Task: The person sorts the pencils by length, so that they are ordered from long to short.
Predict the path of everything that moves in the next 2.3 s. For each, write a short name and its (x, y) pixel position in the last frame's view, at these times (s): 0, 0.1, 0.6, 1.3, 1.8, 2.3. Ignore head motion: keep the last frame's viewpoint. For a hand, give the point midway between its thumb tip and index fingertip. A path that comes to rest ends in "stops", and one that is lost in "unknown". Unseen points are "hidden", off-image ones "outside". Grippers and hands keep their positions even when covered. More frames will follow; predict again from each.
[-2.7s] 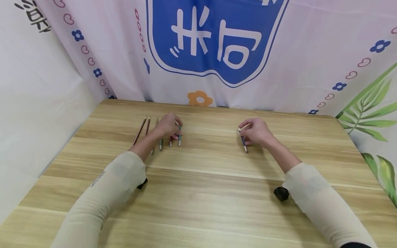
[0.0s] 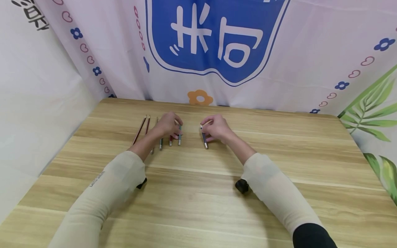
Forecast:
short dark blue pencil: (204, 138) (203, 138) (199, 138) (191, 136) (187, 135) (187, 135)
right hand: (196, 128) (195, 128) (190, 128) (183, 127) (180, 126) (180, 127)

